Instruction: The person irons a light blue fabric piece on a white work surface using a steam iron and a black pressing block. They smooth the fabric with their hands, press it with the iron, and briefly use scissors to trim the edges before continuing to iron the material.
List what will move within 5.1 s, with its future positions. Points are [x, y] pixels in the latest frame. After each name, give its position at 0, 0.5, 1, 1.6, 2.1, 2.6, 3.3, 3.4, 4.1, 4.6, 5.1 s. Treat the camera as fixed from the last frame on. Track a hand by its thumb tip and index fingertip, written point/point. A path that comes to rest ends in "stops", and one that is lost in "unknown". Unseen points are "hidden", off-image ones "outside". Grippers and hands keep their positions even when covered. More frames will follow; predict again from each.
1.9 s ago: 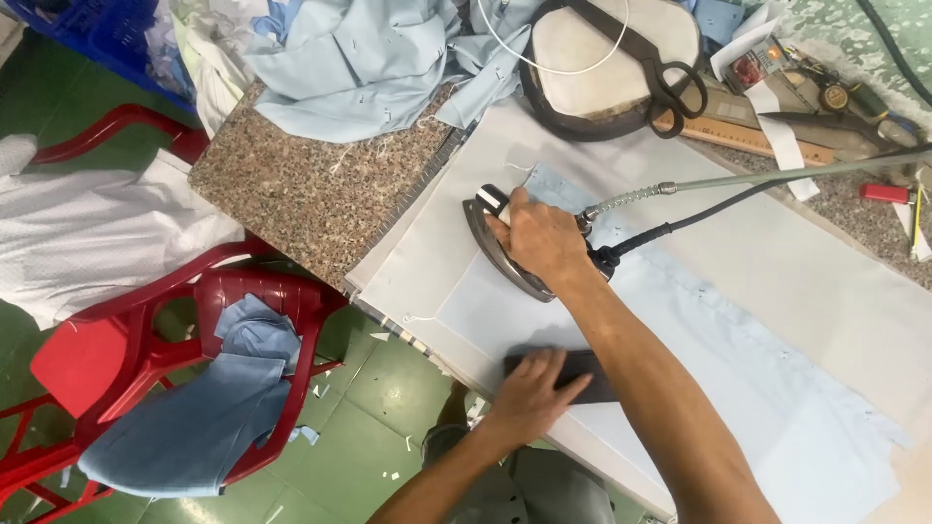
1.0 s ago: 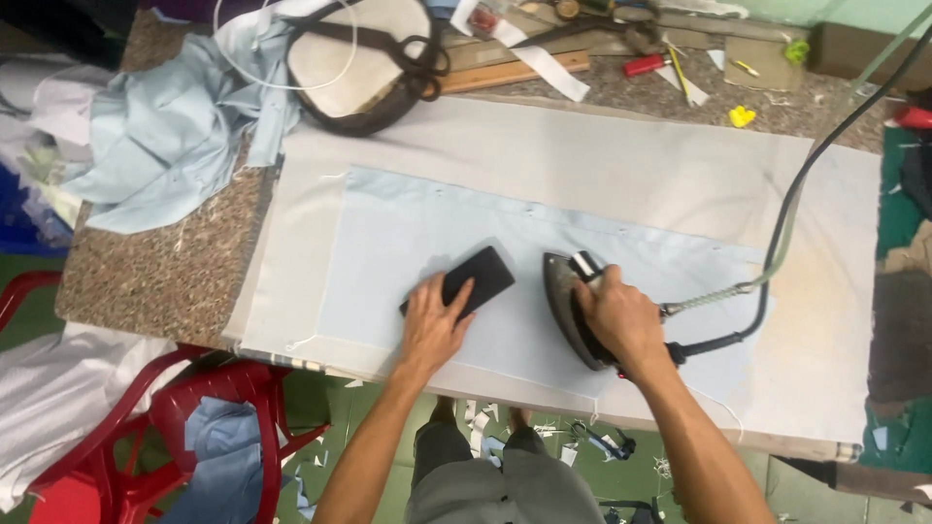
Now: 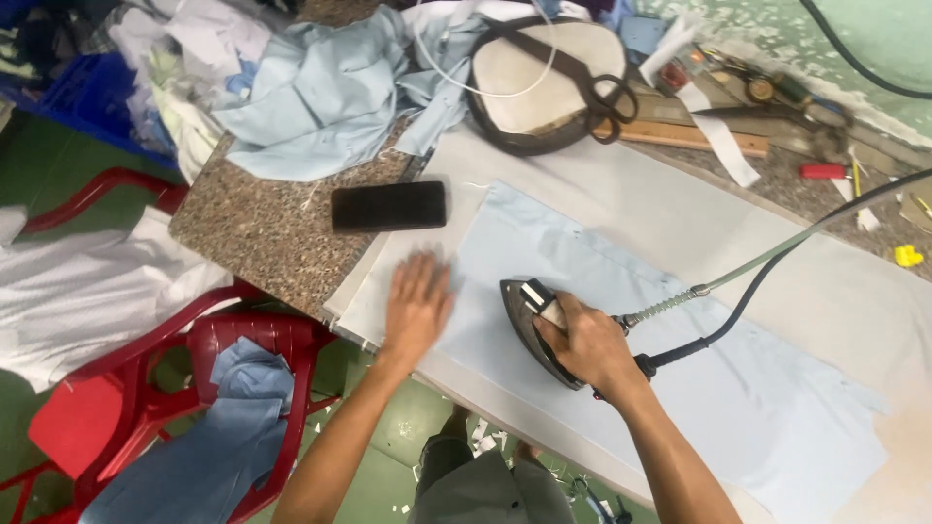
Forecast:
steam iron: [562, 335] [546, 328] [516, 316] [448, 276] [452, 283] [450, 272] [451, 248] [480, 254] [809, 450] outside outside
black pressing block: [389, 207] [389, 207] [389, 207] [392, 201] [376, 343] [413, 352] [420, 329] [426, 321] [647, 349] [730, 399] [787, 424]
left hand: [452, 289]/[450, 264] [458, 310]/[449, 276] [442, 301]/[435, 269] [388, 228]/[393, 182] [384, 378]/[366, 341] [424, 377]/[408, 347] [428, 357]/[420, 324] [434, 350]/[424, 317] [636, 378]/[664, 346] [721, 428]/[748, 399] [768, 449]/[810, 434]
right hand: [541, 324]/[557, 305] [526, 316]/[549, 304] [481, 319]/[507, 303] [416, 281]/[445, 265] [413, 285]/[439, 267] [407, 272]/[440, 256] [411, 241]/[438, 228] [443, 235]/[474, 229] [804, 414]/[815, 433] [890, 499]/outside [909, 503]/outside

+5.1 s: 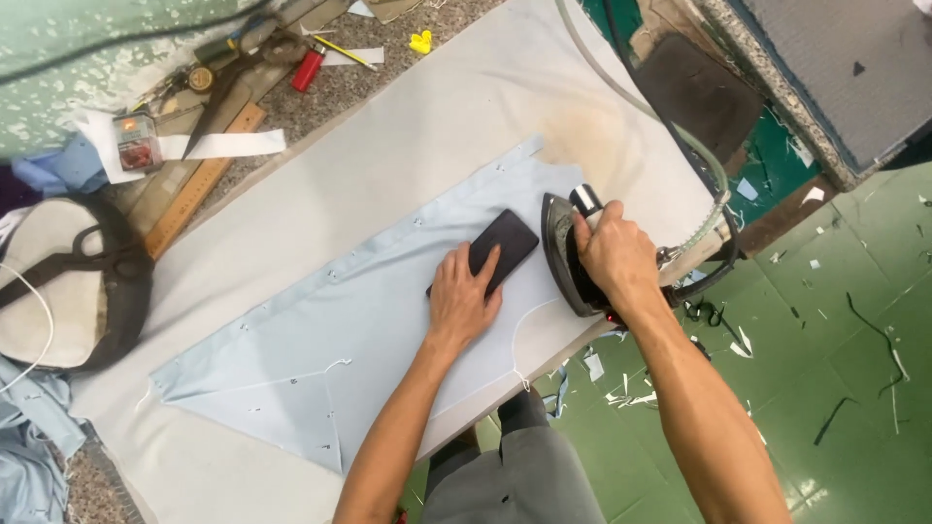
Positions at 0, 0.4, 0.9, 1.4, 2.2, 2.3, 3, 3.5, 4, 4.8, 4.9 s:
steam iron: [590, 255] [592, 216] [540, 271] [496, 363] [487, 379] [475, 392] [328, 489] [390, 461] [504, 386] [434, 426] [420, 438]
black pressing block: [486, 258] [474, 236] [376, 321] [321, 348] [323, 342] [324, 350] [239, 516] [292, 462] [357, 413] [294, 462] [293, 462]
left hand: [498, 286]/[497, 249] [492, 257]/[483, 223] [401, 330]/[374, 310] [392, 422]/[366, 416] [353, 350]/[317, 327] [353, 359]/[318, 337] outside/[214, 522] [315, 492]/[277, 458] [387, 419]/[349, 415] [305, 476]/[265, 475] [297, 485]/[254, 486]
right hand: [569, 222]/[601, 231] [574, 180]/[608, 183] [515, 283]/[532, 257] [493, 410]/[487, 377] [485, 415]/[477, 388] [469, 431]/[462, 398] outside/[318, 484] [377, 497]/[371, 460] [496, 425]/[488, 390] [418, 462]/[419, 426] [404, 475]/[404, 438]

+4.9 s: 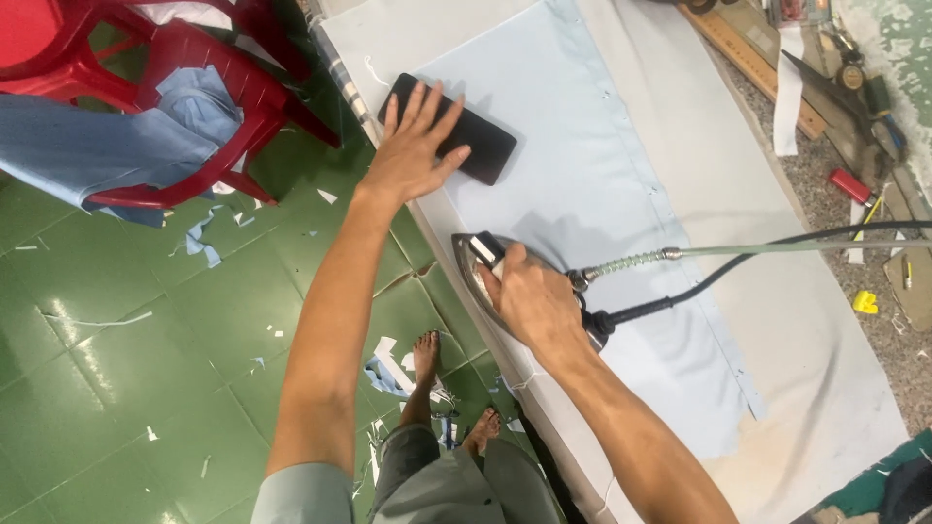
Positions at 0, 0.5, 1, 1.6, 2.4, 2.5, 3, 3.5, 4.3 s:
steam iron: [518, 288] [538, 321] [606, 390] [625, 422] [638, 463] [645, 458] [664, 467] [660, 483] [601, 318]
left hand: [470, 147]/[462, 97] [623, 495]/[615, 456] [654, 510]/[637, 446] outside/[640, 484] outside/[635, 517] outside/[635, 516] outside/[631, 522] outside/[582, 516] [477, 160]/[494, 113]
right hand: [480, 268]/[514, 269] [496, 307]/[524, 288] [569, 378]/[593, 350] [585, 407]/[613, 397] [605, 445]/[630, 438] [605, 449]/[633, 434] [641, 441]/[667, 441] [649, 456]/[668, 462] [579, 309]/[595, 293]

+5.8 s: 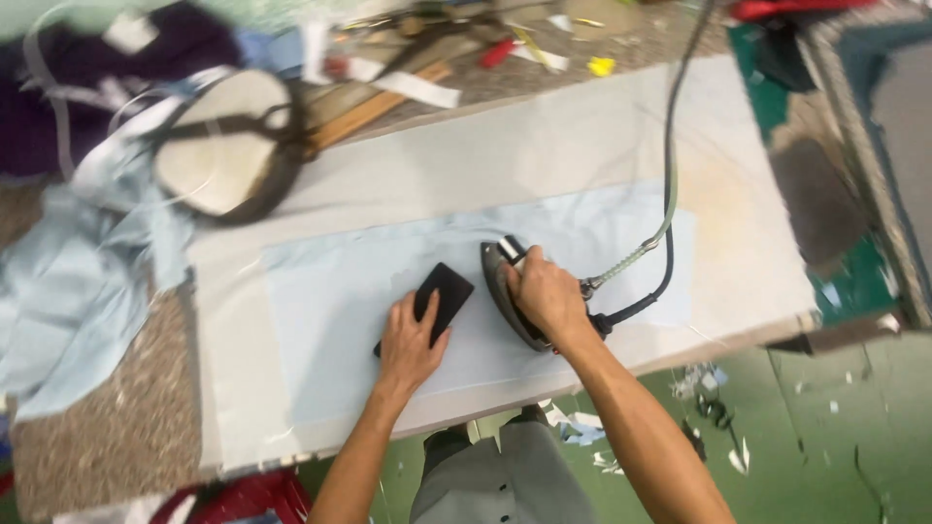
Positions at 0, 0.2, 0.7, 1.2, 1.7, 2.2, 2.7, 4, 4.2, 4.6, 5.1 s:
steam iron: [532, 295] [613, 287] [708, 259] [713, 271] [715, 319] [726, 277] [661, 283] [605, 339] [598, 338] [517, 350] [563, 350]
black pressing block: [428, 310] [525, 279] [614, 206] [615, 210] [631, 297] [638, 295] [496, 316] [446, 352] [435, 341] [372, 279] [466, 349]
left hand: [448, 328]/[437, 292] [525, 305]/[527, 268] [600, 247]/[603, 211] [598, 246]/[601, 210] [598, 332]/[628, 299] [622, 334]/[635, 299] [496, 334]/[472, 302] [458, 342]/[424, 324] [448, 339]/[418, 318] [382, 306]/[364, 271] [452, 378]/[471, 345]
right hand: [502, 269]/[528, 274] [594, 254]/[619, 266] [701, 221]/[724, 240] [710, 231]/[732, 249] [712, 278]/[731, 300] [725, 234]/[744, 255] [633, 299]/[648, 282] [587, 382]/[587, 352] [581, 381]/[582, 353] [480, 379]/[491, 362] [543, 318]/[561, 334]

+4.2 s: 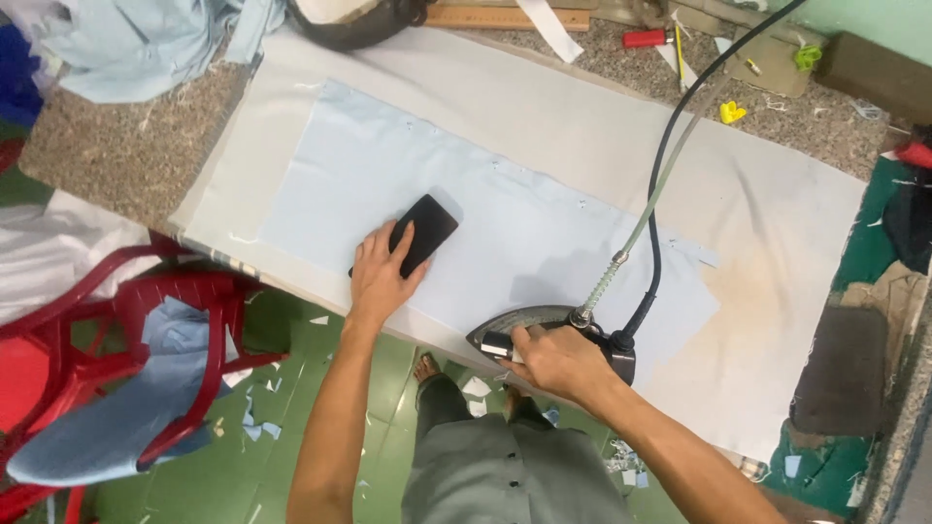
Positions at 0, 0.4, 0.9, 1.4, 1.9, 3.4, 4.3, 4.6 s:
steam iron: [550, 345] [471, 310] [509, 335] [619, 355] [656, 383] [576, 111] [592, 116] [592, 116]
black pressing block: [408, 242] [386, 166] [425, 273] [483, 325] [522, 309] [429, 226] [425, 231] [424, 175]
large black scissors: outside outside outside outside outside outside outside [486, 91]
left hand: [426, 262]/[414, 226] [391, 197]/[396, 156] [408, 298]/[442, 280] [469, 348]/[503, 337] [507, 331]/[540, 317] [452, 251]/[439, 212] [452, 249]/[435, 214] [445, 198]/[430, 160]
right hand: [509, 369]/[528, 349] [426, 306]/[446, 301] [514, 294]/[522, 321] [668, 330]/[665, 356] [707, 352]/[705, 383] [590, 141]/[595, 80] [427, 41]/outside [460, 152]/[493, 137]

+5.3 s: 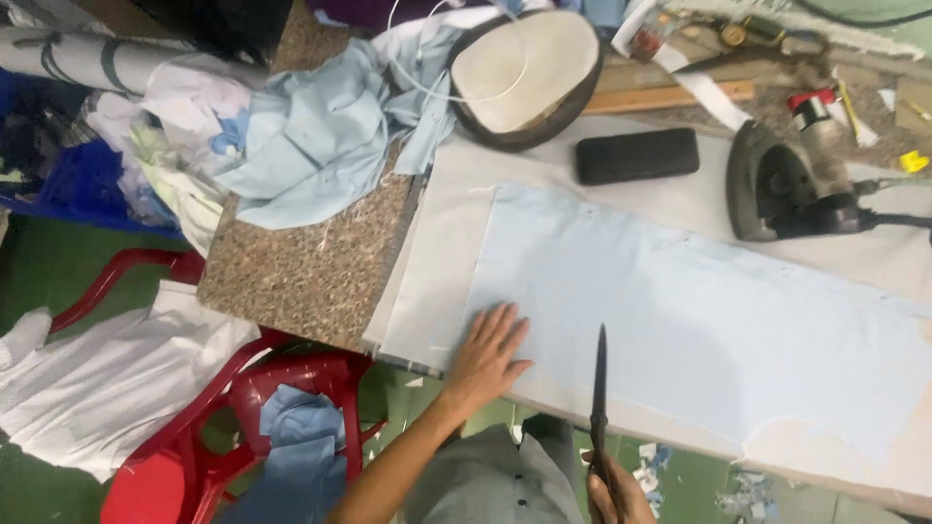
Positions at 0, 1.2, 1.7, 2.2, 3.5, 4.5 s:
large black scissors: [599, 426] [501, 486] outside [679, 499] outside outside
left hand: [533, 361]/[526, 320] [437, 382]/[429, 343] [660, 417]/[685, 375] [714, 438]/[747, 397] [791, 465]/[795, 407] [797, 462]/[796, 404]
right hand: [590, 467]/[578, 462] [494, 523]/[491, 522] outside [649, 505]/[619, 489] outside outside

